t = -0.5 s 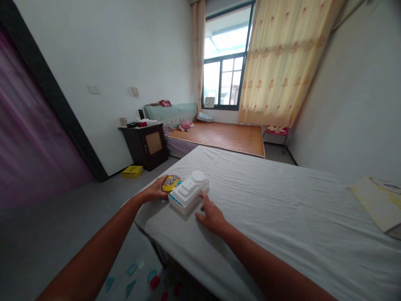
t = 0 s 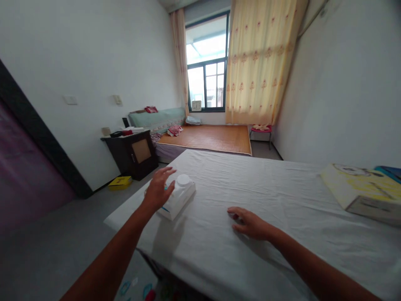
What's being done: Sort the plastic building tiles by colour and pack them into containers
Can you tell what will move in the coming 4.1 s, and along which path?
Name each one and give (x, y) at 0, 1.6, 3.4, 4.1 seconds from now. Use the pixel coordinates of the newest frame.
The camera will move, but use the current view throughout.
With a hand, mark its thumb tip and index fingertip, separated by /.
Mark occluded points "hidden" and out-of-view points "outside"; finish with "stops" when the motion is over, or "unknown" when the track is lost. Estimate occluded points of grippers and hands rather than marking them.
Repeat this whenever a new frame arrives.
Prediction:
yellow and white cardboard box: (363, 190) (363, 190) (320, 175) (191, 150)
blue box lid with beige label: (391, 173) (391, 173) (392, 174) (220, 146)
teal cardboard box base: hidden outside (394, 198) (219, 163)
left hand: (174, 182)/(176, 172) (261, 203)/(265, 203) (310, 171)/(305, 168) (182, 151)/(181, 148)
right hand: (235, 228)/(227, 213) (307, 223)/(297, 211) unknown

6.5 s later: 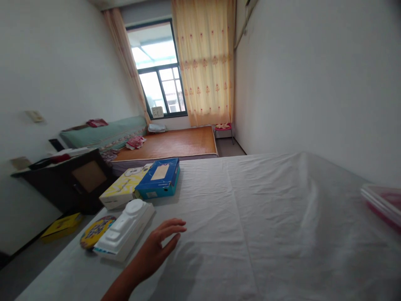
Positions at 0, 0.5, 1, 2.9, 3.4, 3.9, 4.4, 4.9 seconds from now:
clear plastic container: (385, 212) hidden hidden (163, 223) stops
clear plastic container lid: (386, 201) hidden hidden (161, 214) stops
bunch of red plastic tiles: (388, 213) hidden hidden (164, 218) stops
left hand: (180, 237)/(187, 233) (188, 236)/(195, 232) (188, 277)/(199, 268) unknown

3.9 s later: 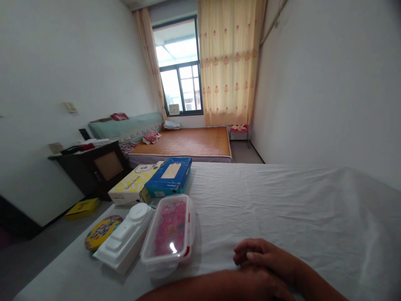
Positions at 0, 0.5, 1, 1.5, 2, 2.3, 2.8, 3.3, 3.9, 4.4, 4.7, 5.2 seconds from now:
clear plastic container: (170, 237) (170, 237) (170, 237) (170, 237) (170, 237) (170, 237) (170, 237) (177, 237) (173, 228) (167, 210) (168, 209) (166, 197)
clear plastic container lid: (169, 227) (169, 227) (169, 227) (169, 227) (169, 227) (169, 227) (167, 227) (208, 194) (236, 201) stops
bunch of red plastic tiles: (171, 229) (171, 229) (171, 229) (171, 229) (171, 229) (171, 229) (171, 229) (178, 228) (174, 222) (185, 231) (188, 236) (188, 245)
left hand: outside outside outside outside outside outside outside (154, 249)/(156, 237) (154, 231)/(160, 218) (169, 221)/(173, 212) (174, 221)/(178, 214) (172, 212)/(176, 204)
right hand: (251, 260)/(238, 254) (251, 261)/(237, 253) (249, 261)/(237, 254) (249, 261)/(238, 255) (249, 259)/(238, 254) (225, 262)/(218, 245) (180, 259)/(168, 237) (224, 201)/(220, 194) (255, 207)/(250, 203) (256, 207)/(249, 204) stops

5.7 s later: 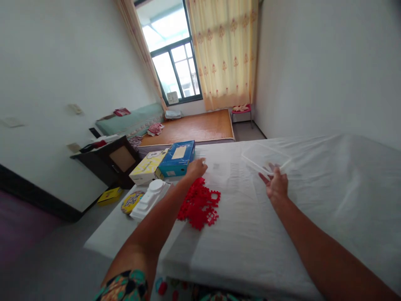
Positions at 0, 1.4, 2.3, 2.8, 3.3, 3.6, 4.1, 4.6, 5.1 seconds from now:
small white cardboard box: (148, 210) (148, 210) (154, 208) (161, 213) (167, 195) (164, 187) (166, 180) (156, 177) (209, 198)
white moulded plastic insert tray: (149, 198) (149, 198) (152, 200) (162, 201) (221, 160) (238, 165) (238, 166) (237, 167) (243, 156)
clear plastic container: (213, 173) (221, 160) (212, 151) stops
clear plastic container lid: (266, 160) (221, 154) (212, 145) stops
bunch of blue plastic tiles: hidden hidden hidden hidden (170, 190) (170, 184) (183, 190) (174, 194) (174, 194)
left hand: (204, 166)/(205, 160) (162, 212)/(168, 206) (155, 219)/(129, 210) (161, 225)/(136, 205) (169, 208)/(148, 190) (166, 203)/(158, 182) (165, 201)/(177, 185) (152, 197)/(167, 183) (206, 215)/(184, 188)
right hand: (276, 167)/(275, 165) (229, 169)/(220, 161) (188, 182)/(179, 176) (171, 196)/(163, 182) (226, 165)/(225, 162) (245, 172)/(245, 172) (245, 172)/(244, 172) (244, 172)/(244, 172) (249, 165)/(248, 159)

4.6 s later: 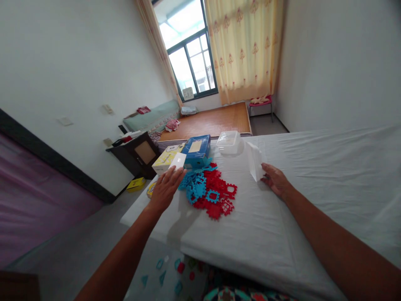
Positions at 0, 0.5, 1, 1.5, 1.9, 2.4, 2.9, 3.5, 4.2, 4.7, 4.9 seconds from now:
round yellow tin lid: (151, 190) (151, 190) (151, 190) (151, 190) (151, 190) (151, 190) (151, 190) (158, 186) (205, 179) (244, 172) (246, 173)
round black tin base: (158, 195) (158, 195) (158, 195) (158, 195) (158, 195) (158, 195) (158, 195) (160, 192) (200, 192) (188, 173) (187, 171)
small white cardboard box: (176, 166) (225, 187) (230, 190) (224, 176) (242, 150) (246, 144) (241, 145) stops
white moulded plastic insert tray: (254, 160) (261, 148) (231, 183) (226, 170) (244, 144) (246, 139) (241, 139) stops
bunch of white plastic tiles: hidden hidden hidden hidden hidden hidden hidden hidden (206, 187) (197, 175) (200, 174)
left hand: (173, 184)/(185, 172) (221, 203)/(201, 177) (229, 206)/(208, 177) (227, 188)/(204, 169) (214, 188)/(203, 170) (174, 200)/(170, 190) (156, 202)/(145, 195) (168, 194)/(149, 180) (210, 201)/(195, 176) (192, 185)/(189, 162) (191, 181)/(186, 159)
right hand: (262, 166)/(261, 165) (268, 158)/(267, 151) (242, 183)/(236, 171) (231, 194)/(223, 186) (246, 163)/(249, 160) (251, 150)/(251, 148) (247, 150)/(244, 144) (230, 164)/(225, 157) (202, 189)/(199, 171) (238, 173)/(243, 162) (239, 174)/(244, 163)

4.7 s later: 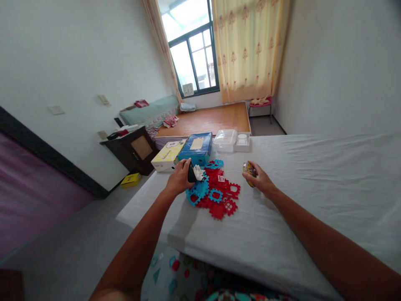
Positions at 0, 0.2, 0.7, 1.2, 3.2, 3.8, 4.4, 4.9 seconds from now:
round yellow tin lid: (249, 172) (251, 173) (248, 174) (248, 174) (258, 144) (259, 141) stops
round black tin base: (191, 171) (190, 169) (192, 180) (187, 173) (262, 149) (259, 146) stops
blue box lid with beige label: (197, 144) (197, 144) (197, 144) (197, 144) (197, 144) (195, 143) (276, 118) (321, 139)
bunch of white plastic tiles: (199, 173) (202, 172) (206, 176) (208, 183) stops
left hand: (194, 184)/(192, 160) (193, 179)/(189, 157) (194, 193)/(197, 166) (185, 184)/(194, 163) (181, 176)/(177, 167) (187, 163)/(184, 161) (185, 152)/(190, 160) (187, 151)/(191, 157)
right hand: (243, 173)/(247, 162) (243, 174)/(248, 163) (242, 177)/(246, 164) (241, 179)/(245, 165) (250, 139)/(254, 132) (200, 150)/(200, 151) (291, 136)/(291, 137) (334, 155)/(338, 153)

